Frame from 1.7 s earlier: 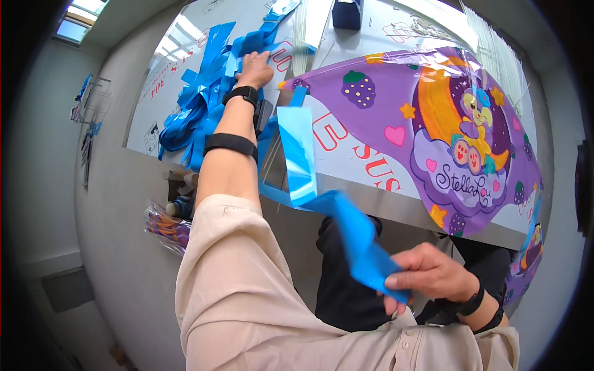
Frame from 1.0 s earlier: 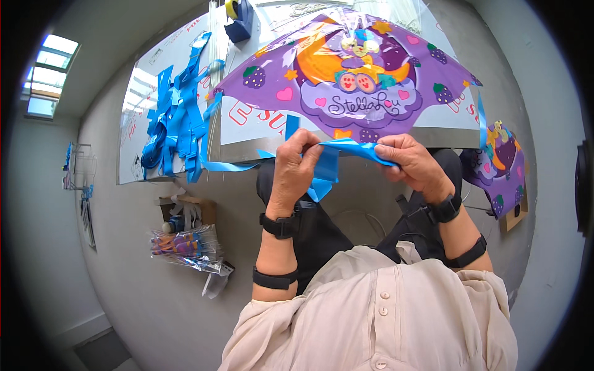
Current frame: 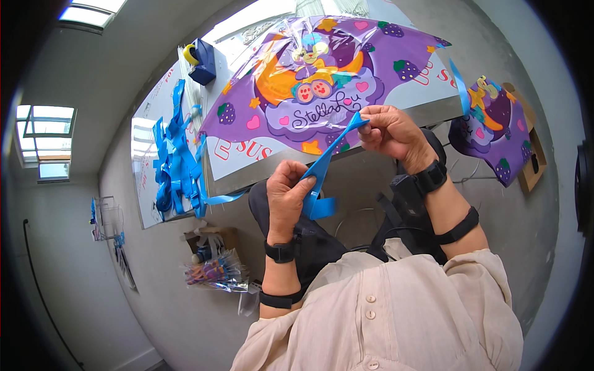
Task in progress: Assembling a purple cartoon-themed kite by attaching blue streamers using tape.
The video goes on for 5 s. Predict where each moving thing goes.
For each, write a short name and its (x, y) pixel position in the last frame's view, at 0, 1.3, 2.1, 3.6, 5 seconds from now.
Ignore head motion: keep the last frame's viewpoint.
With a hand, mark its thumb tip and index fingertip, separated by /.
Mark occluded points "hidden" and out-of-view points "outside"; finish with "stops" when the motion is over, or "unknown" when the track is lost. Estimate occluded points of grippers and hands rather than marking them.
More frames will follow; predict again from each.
blue streamer: (327, 158) (299, 110) (335, 132) (301, 189) (340, 213)
blue streamer: hidden hidden (266, 107) (369, 82) (369, 82)
left hand: (314, 177)/(312, 171) (236, 134)/(236, 129) (328, 128)/(325, 129) (279, 161)/(289, 155) (335, 201)/(332, 192)
right hand: (364, 116)/(364, 118) (372, 99)/(370, 105) (331, 123)/(334, 135) (331, 230)/(320, 236) (347, 179)/(346, 185)

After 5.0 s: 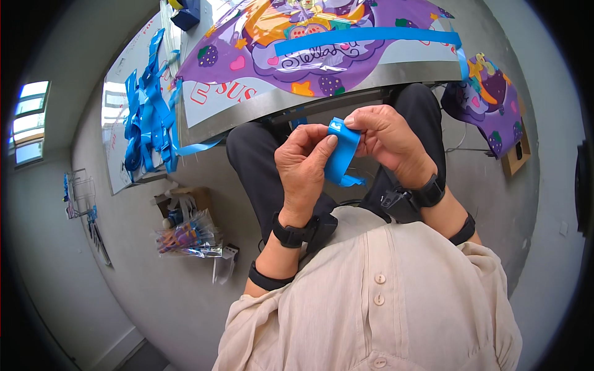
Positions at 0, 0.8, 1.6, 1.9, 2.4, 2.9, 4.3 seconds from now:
blue streamer: (340, 153) (320, 170) (326, 111) (327, 103) (326, 101) stops
left hand: (336, 138)/(332, 128) (282, 127)/(283, 131) (324, 112)/(321, 113) (325, 109)/(323, 105) (323, 107)/(321, 100) (323, 107)/(321, 100) (319, 107)/(316, 106)
right hand: (349, 115)/(347, 122) (342, 126)/(346, 132) (333, 111)/(336, 113) (335, 106)/(337, 106) (335, 103)/(335, 102) (335, 104)/(333, 101) (333, 119)/(324, 98)

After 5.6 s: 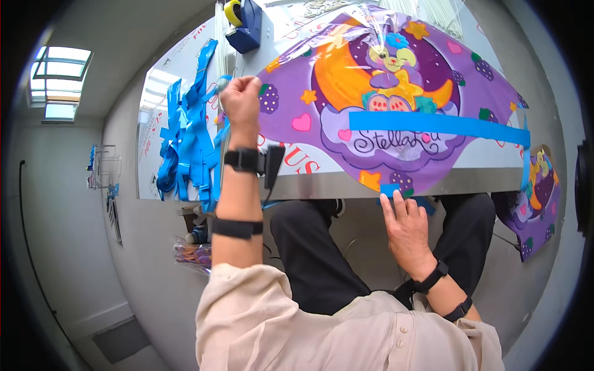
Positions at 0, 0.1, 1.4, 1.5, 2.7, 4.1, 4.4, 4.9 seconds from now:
left hand: (266, 88)/(266, 88) (235, 67)/(236, 69) (240, 48)/(237, 52) (240, 50)/(238, 53) (387, 180)/(385, 180) (379, 156)/(357, 159) (351, 120)/(339, 112) (356, 121)/(349, 109)
right hand: (396, 224)/(389, 198) (394, 223)/(386, 197) (399, 229)/(388, 203) (398, 229)/(387, 203) (396, 220)/(394, 199) (397, 217)/(395, 205) (401, 217)/(399, 208) (405, 134)/(408, 120)

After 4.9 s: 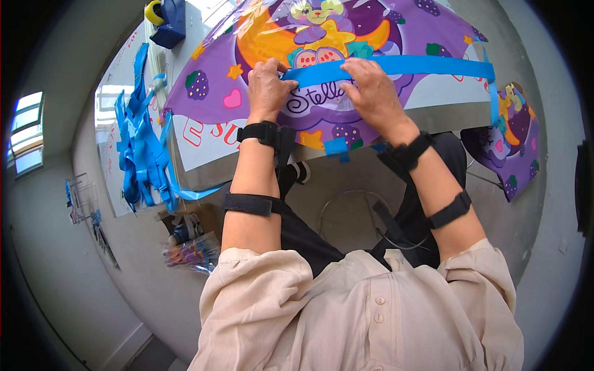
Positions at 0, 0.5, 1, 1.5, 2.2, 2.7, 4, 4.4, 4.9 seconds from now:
blue streamer: (392, 65) (341, 81) (344, 200) (366, 219) (360, 224) (375, 203) (320, 191) (340, 200) (348, 220)
left hand: (294, 82)/(284, 72) (240, 103)/(237, 95) (233, 232)/(215, 202) (370, 224)/(364, 225) (366, 219)/(359, 225) (371, 249)/(362, 249) (307, 221)/(305, 193) (342, 238)/(330, 206) (338, 230)/(334, 234)
right hand: (344, 84)/(345, 69) (397, 90)/(396, 75) (440, 196)/(447, 198) (398, 215)/(388, 231) (378, 231)/(381, 235) (423, 192)/(423, 198) (336, 255)/(327, 245) (360, 227)/(355, 217) (379, 215)/(369, 222)

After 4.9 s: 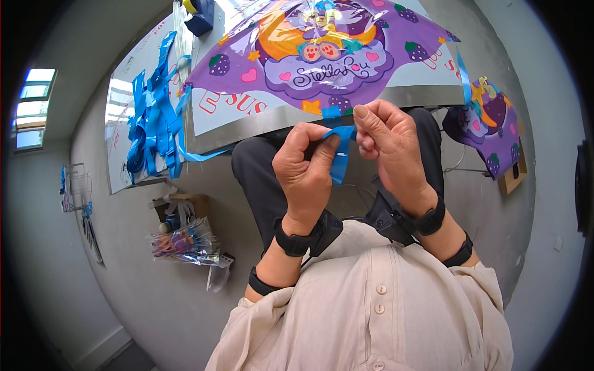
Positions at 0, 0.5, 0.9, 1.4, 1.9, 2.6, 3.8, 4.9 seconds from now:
blue streamer: (341, 150) (346, 146) (345, 144) (342, 157) (343, 142) (292, 157) (356, 175) (362, 188)
left hand: (333, 137)/(330, 135) (338, 144)/(340, 134) (345, 141)/(340, 145) (333, 134)/(333, 152) (347, 134)/(354, 138) (157, 163)/(169, 167) (351, 145)/(343, 158) (352, 139)/(353, 148)
right hand: (363, 107)/(357, 125) (355, 120)/(357, 136) (353, 127)/(354, 138) (343, 138)/(344, 142) (352, 128)/(345, 130) (392, 152)/(394, 160) (360, 139)/(367, 151) (362, 144)/(374, 149)

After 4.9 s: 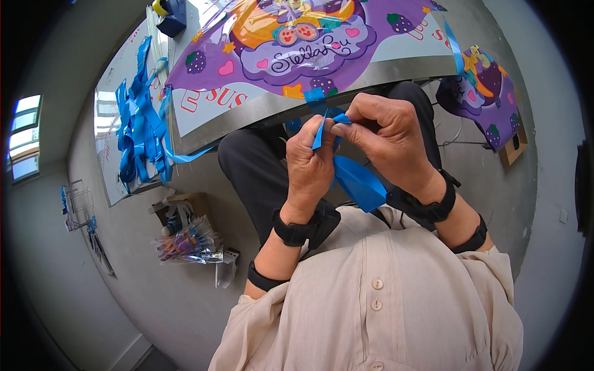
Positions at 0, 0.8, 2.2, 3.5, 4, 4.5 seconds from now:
blue streamer: (351, 174) (351, 180) (344, 129) (334, 131) (329, 137) (328, 125)
left hand: (334, 122)/(338, 132) (329, 132)/(344, 141) (338, 132)/(340, 122) (322, 118)/(329, 116) (313, 114)/(320, 136) (328, 125)/(319, 130)
right hand: (345, 126)/(360, 130) (327, 135)/(357, 138) (355, 96)/(353, 119) (339, 127)/(343, 127) (331, 129)/(336, 129) (342, 122)/(343, 123)

